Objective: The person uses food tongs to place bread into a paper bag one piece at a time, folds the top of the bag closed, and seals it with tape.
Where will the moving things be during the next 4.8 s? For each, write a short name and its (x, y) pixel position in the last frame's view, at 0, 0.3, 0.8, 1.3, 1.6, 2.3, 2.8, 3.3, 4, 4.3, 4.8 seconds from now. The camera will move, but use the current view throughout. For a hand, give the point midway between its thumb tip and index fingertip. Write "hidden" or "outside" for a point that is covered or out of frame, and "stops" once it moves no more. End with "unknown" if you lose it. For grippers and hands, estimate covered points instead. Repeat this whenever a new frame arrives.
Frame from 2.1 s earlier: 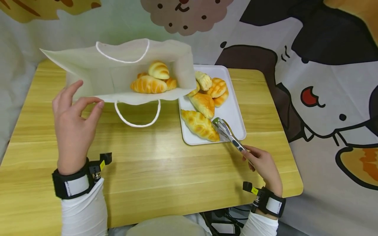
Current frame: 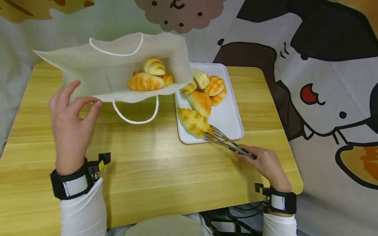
metal food tongs: (229, 144) (232, 144) (237, 147) (247, 141) (258, 135) (260, 112) (230, 101) (204, 93) (177, 77) (162, 77) (152, 80)
white paper bag: (118, 69) (117, 70) (117, 71) (117, 71) (116, 74) (117, 73) (115, 74) stops
large ridged croissant: (194, 123) (196, 123) (199, 124) (208, 111) (222, 97) (208, 65) (168, 72) (144, 75) (130, 74) (124, 77) (122, 82)
right hand: (244, 153) (247, 154) (253, 159) (263, 156) (273, 151) (276, 127) (250, 113) (226, 101) (199, 83) (182, 80) (170, 82)

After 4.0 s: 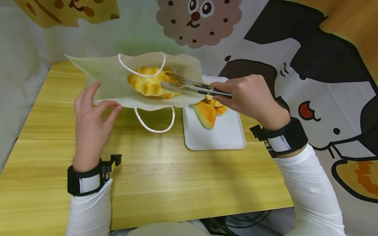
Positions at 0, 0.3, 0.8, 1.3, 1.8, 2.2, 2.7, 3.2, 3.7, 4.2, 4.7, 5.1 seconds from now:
metal food tongs: (196, 87) (183, 86) (172, 88) (183, 86) (206, 94) (227, 99) (241, 109) (230, 111) (228, 106) (226, 103) (223, 102) (227, 104)
large ridged croissant: (151, 81) (144, 84) (140, 88) (145, 88) stops
right hand: (215, 93) (201, 90) (189, 91) (198, 91) (223, 102) (243, 115) (249, 124) (241, 122) (239, 116) (237, 112) (234, 112) (239, 112)

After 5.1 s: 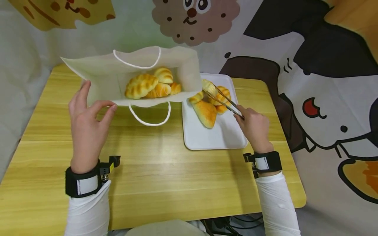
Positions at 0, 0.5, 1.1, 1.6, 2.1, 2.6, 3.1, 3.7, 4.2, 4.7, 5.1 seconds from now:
metal food tongs: (226, 102) (247, 99) (251, 97) (204, 99) (165, 87) (152, 83) (144, 87) (174, 87) (210, 91) (242, 98) (232, 105)
white paper bag: (136, 77) (135, 77) (134, 75) (134, 77) (135, 79) (135, 78) (134, 77) (135, 86) (136, 83) stops
small pale bread piece: (210, 88) (225, 75) (215, 58) (163, 77) (137, 79) (128, 79) (114, 91) (119, 95) stops
right hand: (238, 111) (261, 110) (272, 112) (229, 109) (188, 89) (169, 80) (161, 84) (188, 90) (229, 101) (256, 113) (241, 120)

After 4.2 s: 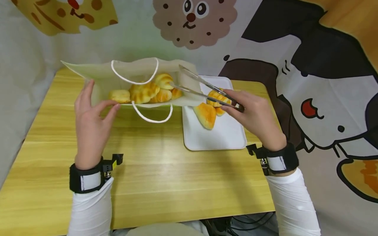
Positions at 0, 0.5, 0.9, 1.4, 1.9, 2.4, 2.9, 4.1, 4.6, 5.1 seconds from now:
metal food tongs: (208, 91) (240, 99) (231, 106) (222, 107) (218, 106) (216, 105) (209, 103) (217, 120) (223, 122) (234, 116)
small striped bread roll: hidden hidden hidden hidden hidden hidden hidden (207, 100) (213, 100) (225, 87)
right hand: (226, 100) (253, 113) (239, 120) (230, 120) (228, 115) (224, 112) (215, 111) (221, 133) (225, 135) (234, 132)

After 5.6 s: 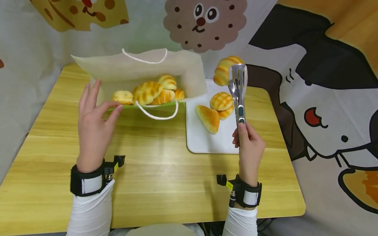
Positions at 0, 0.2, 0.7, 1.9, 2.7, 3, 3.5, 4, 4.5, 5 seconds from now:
metal food tongs: (240, 105) (229, 101) (197, 99) (162, 87) (145, 83) (142, 84) (155, 84) (171, 86) (191, 92) (210, 93)
white paper bag: (145, 77) (144, 76) (142, 79) (141, 80) (139, 81) (139, 83) (140, 82) (142, 80) stops
small striped bread roll: (227, 70) (212, 65) (172, 71) (142, 83) (131, 82) (127, 84) (131, 83) stops
right hand: (242, 125) (234, 120) (211, 116) (179, 96) (162, 90) (155, 84) (171, 90) (186, 94) (207, 105) (226, 109)

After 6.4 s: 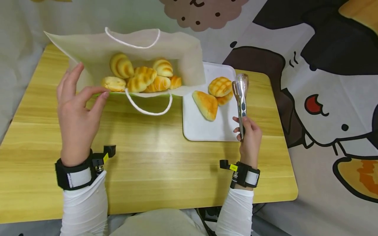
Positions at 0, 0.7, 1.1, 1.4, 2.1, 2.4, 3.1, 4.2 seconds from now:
metal food tongs: (242, 106) (240, 106) (236, 104) (232, 99) (223, 99) (225, 100) (238, 100) (241, 107)
round crosshatched bun: (220, 87) (220, 87) (220, 87) (220, 87) (219, 85) (220, 84) (232, 77) (221, 67)
right hand: (245, 116) (243, 114) (241, 113) (236, 109) (229, 108) (230, 109) (243, 113) (252, 124)

